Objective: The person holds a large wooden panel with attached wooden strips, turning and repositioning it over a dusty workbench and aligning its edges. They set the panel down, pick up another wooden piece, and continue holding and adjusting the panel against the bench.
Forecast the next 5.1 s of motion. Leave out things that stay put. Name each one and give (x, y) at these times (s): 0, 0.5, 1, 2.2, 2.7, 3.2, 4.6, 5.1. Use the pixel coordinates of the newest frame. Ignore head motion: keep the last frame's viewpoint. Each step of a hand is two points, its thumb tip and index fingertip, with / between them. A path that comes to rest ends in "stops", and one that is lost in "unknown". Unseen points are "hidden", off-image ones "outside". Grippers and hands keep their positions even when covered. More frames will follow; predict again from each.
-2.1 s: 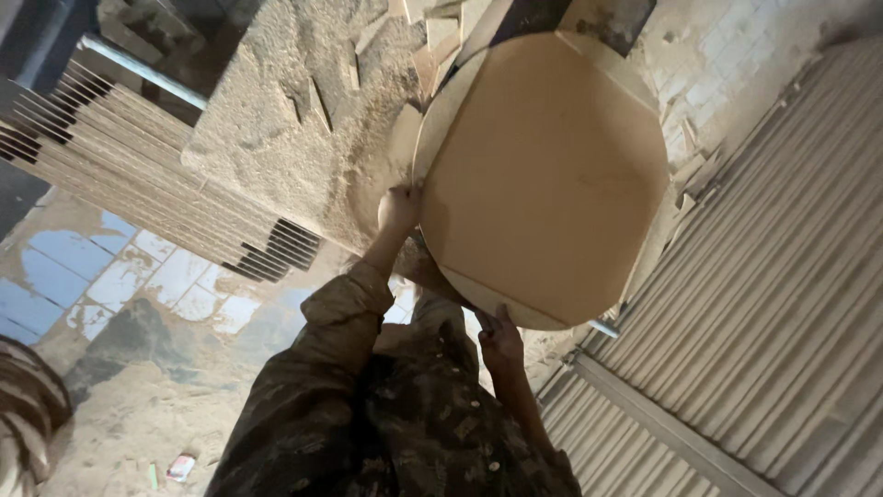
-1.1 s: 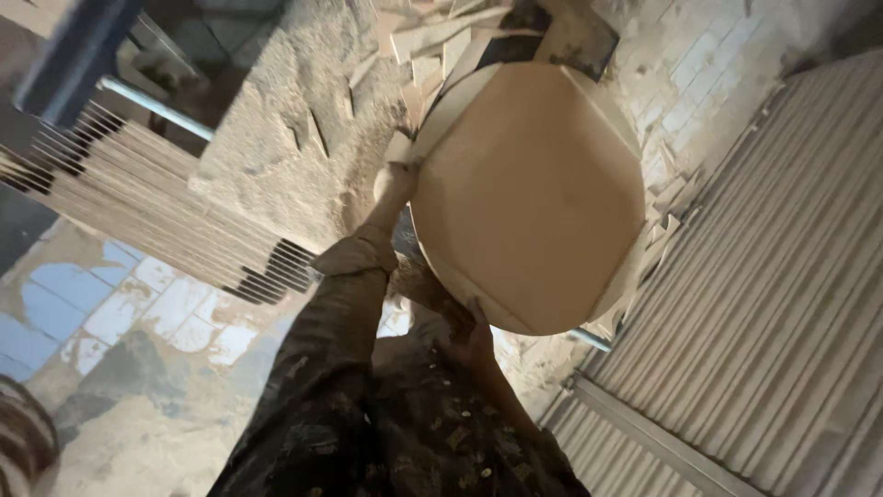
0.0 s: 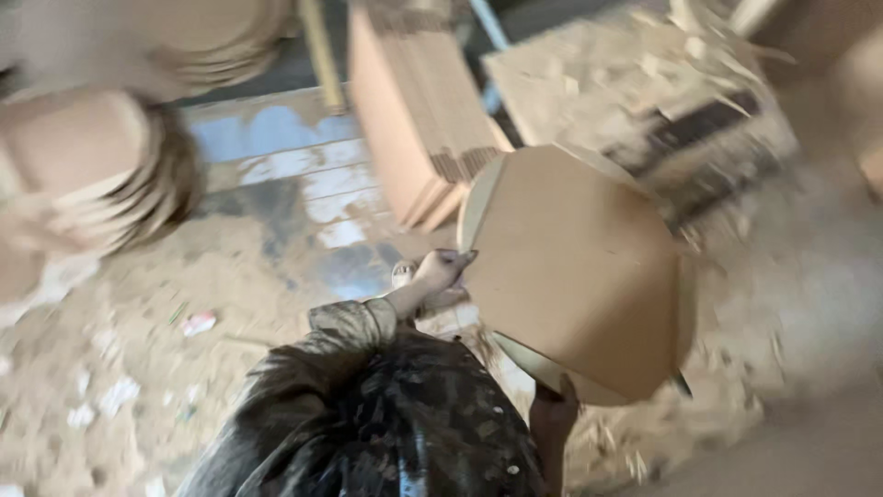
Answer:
round wooden panel with edge strips: (577, 273) (439, 131) (127, 12) (262, 2) stops
square wooden panel with edge strips: (386, 131) (386, 131) (386, 131) (386, 131) (386, 131) (386, 131) (347, 151) (284, 341)
left hand: (474, 253)/(465, 275) (228, 221)/(250, 237) outside outside (101, 100)/(84, 116) (297, 29)/(302, 22) (339, 150)/(346, 147) (296, 320)/(305, 315)
right hand: (549, 374)/(549, 368) (454, 272)/(456, 254) (127, 133)/(128, 89) outside (298, 111)/(319, 130) (305, 167)/(320, 181) (221, 234)/(226, 250) (244, 359)/(252, 360)

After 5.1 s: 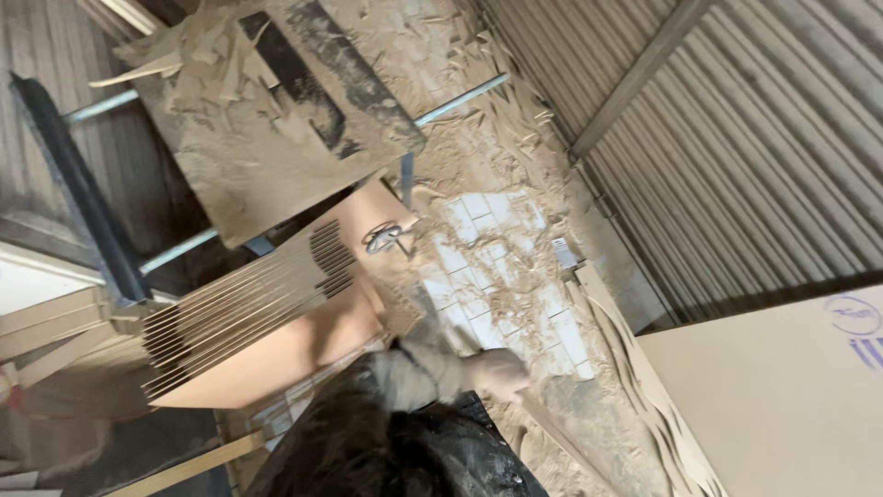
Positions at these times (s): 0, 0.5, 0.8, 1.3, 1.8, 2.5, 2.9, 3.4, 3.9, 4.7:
square wooden panel with edge strips: (531, 411) (605, 275) (469, 168) (409, 140) (380, 101) (370, 89) (367, 89) (368, 88) (360, 86) (335, 35)
left hand: (514, 400)/(506, 393) (544, 266)/(571, 250) (426, 230)/(430, 210) (433, 217)/(417, 194) (377, 179)/(384, 191) (369, 172)/(381, 183) (362, 169)/(371, 181) (357, 169)/(368, 183) (351, 160)/(361, 175) (306, 102)/(314, 121)
right hand: (560, 441)/(556, 436) (649, 362)/(640, 355) (593, 197)/(585, 193) (507, 135)/(503, 140) (474, 84)/(474, 83) (475, 90)/(471, 70) (475, 91)/(473, 77) (477, 95)/(476, 81) (470, 89)/(470, 78) (428, 48)/(429, 39)

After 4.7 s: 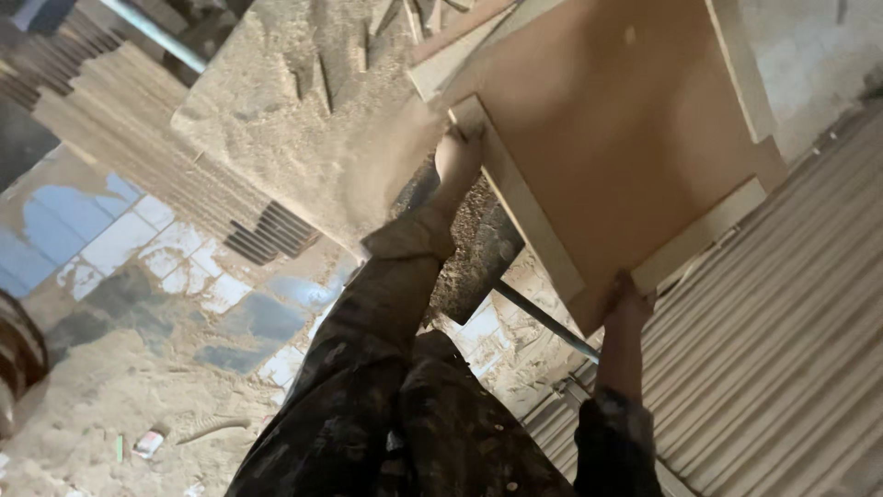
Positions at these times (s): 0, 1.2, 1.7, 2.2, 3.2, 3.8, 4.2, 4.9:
square wooden panel with edge strips: (607, 124) (553, 196) (542, 198) (542, 197) (570, 185) (548, 203) (558, 201) (565, 181)
left hand: (485, 119)/(468, 132) (418, 201)/(408, 211) (416, 187)/(406, 203) (428, 205)/(418, 218) (433, 190)/(426, 200) (415, 184)/(406, 200) (423, 158)/(415, 173) (439, 178)/(430, 185)
right hand: (623, 264)/(639, 257) (568, 341)/(590, 332) (557, 341)/(572, 335) (543, 342)/(549, 340) (549, 330)/(549, 324) (559, 338)/(561, 326) (552, 330)/(555, 322) (546, 314)/(537, 308)

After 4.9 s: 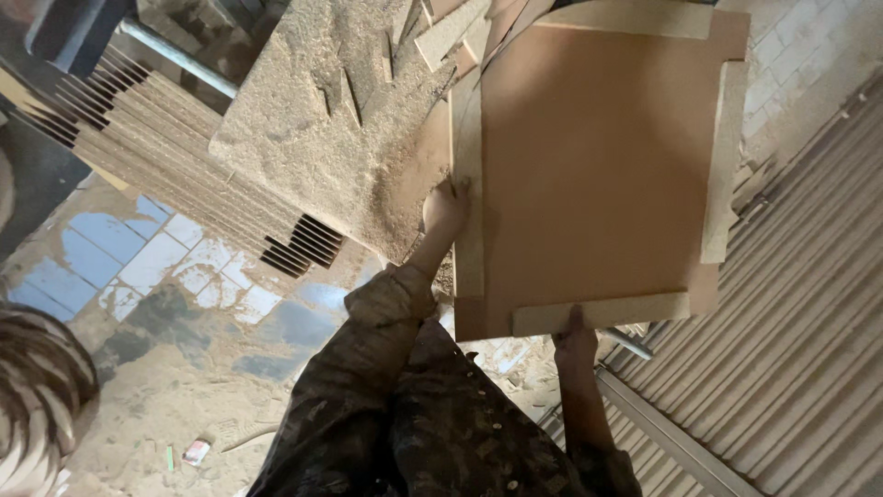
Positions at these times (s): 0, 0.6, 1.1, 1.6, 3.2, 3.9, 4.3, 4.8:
square wooden panel with edge strips: (596, 168) (593, 192) (590, 187) (601, 171) (573, 198) (588, 183) (664, 130) (599, 193)
left hand: (470, 175)/(459, 182) (454, 184)/(449, 190) (447, 236)/(434, 245) (457, 191)/(444, 203) (429, 267)/(417, 269) (440, 229)/(441, 244) (503, 118)/(495, 136) (439, 224)/(441, 238)
right hand: (584, 302)/(573, 297) (610, 333)/(600, 319) (600, 322)/(593, 318) (601, 298)/(594, 294) (562, 342)/(559, 332) (549, 330)/(544, 321) (590, 251)/(581, 240) (625, 394)/(610, 367)

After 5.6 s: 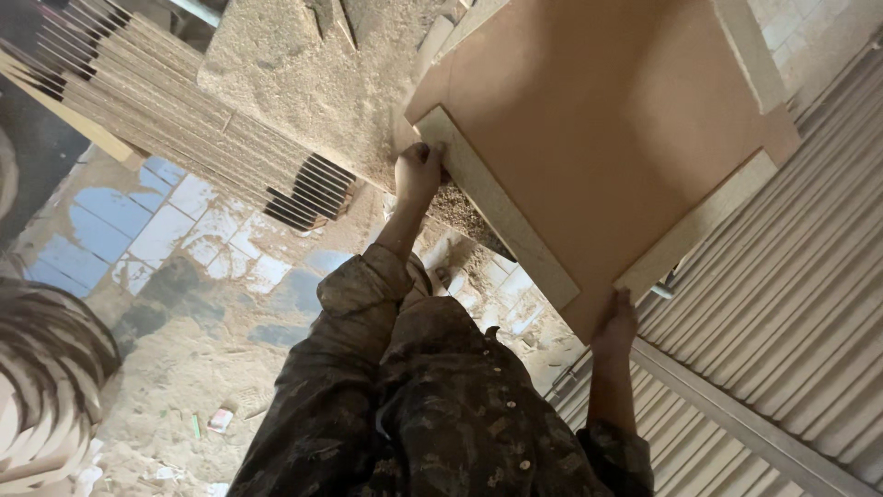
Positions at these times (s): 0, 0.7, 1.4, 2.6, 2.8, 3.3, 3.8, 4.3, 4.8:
square wooden panel with edge strips: (596, 124) (608, 125) (601, 125) (593, 122) (594, 121) (640, 64) (596, 135) (597, 114) (595, 114)
left hand: (441, 144)/(443, 160) (442, 151)/(444, 167) (435, 121)/(433, 144) (444, 131)/(438, 151) (453, 146)/(451, 166) (506, 36)/(491, 56) (445, 131)/(439, 151) (449, 76)/(440, 101) (455, 124)/(446, 136)
right hand: (628, 291)/(613, 281) (637, 290)/(628, 282) (610, 288)/(601, 279) (574, 293)/(566, 278) (570, 287)/(563, 271) (600, 220)/(588, 208) (596, 277)/(581, 276) (584, 260)/(579, 258) (574, 257)/(566, 263)

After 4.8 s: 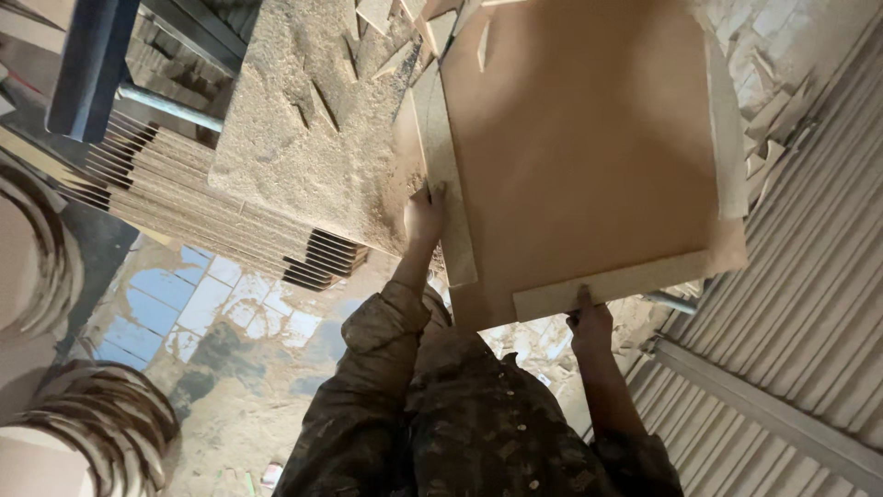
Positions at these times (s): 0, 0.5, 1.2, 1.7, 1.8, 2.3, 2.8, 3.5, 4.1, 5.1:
square wooden panel with edge strips: (579, 145) (603, 105) (580, 144) (583, 138) (584, 135) (574, 159) (577, 161) (566, 167) (560, 164) (568, 156)
left hand: (445, 178)/(440, 188) (461, 110)/(456, 117) (434, 196)/(426, 203) (425, 174)/(417, 182) (424, 156)/(420, 173) (407, 172)/(403, 168) (405, 158)/(398, 165) (393, 178)/(371, 166) (405, 245)/(396, 245) (428, 205)/(436, 217)
right hand: (585, 284)/(580, 290) (592, 249)/(588, 256) (569, 297)/(564, 294) (549, 269)/(545, 268) (549, 262)/(544, 260) (532, 286)/(520, 284) (578, 299)/(561, 297) (546, 301)/(531, 296) (536, 292)/(523, 285) (526, 277)/(517, 284)

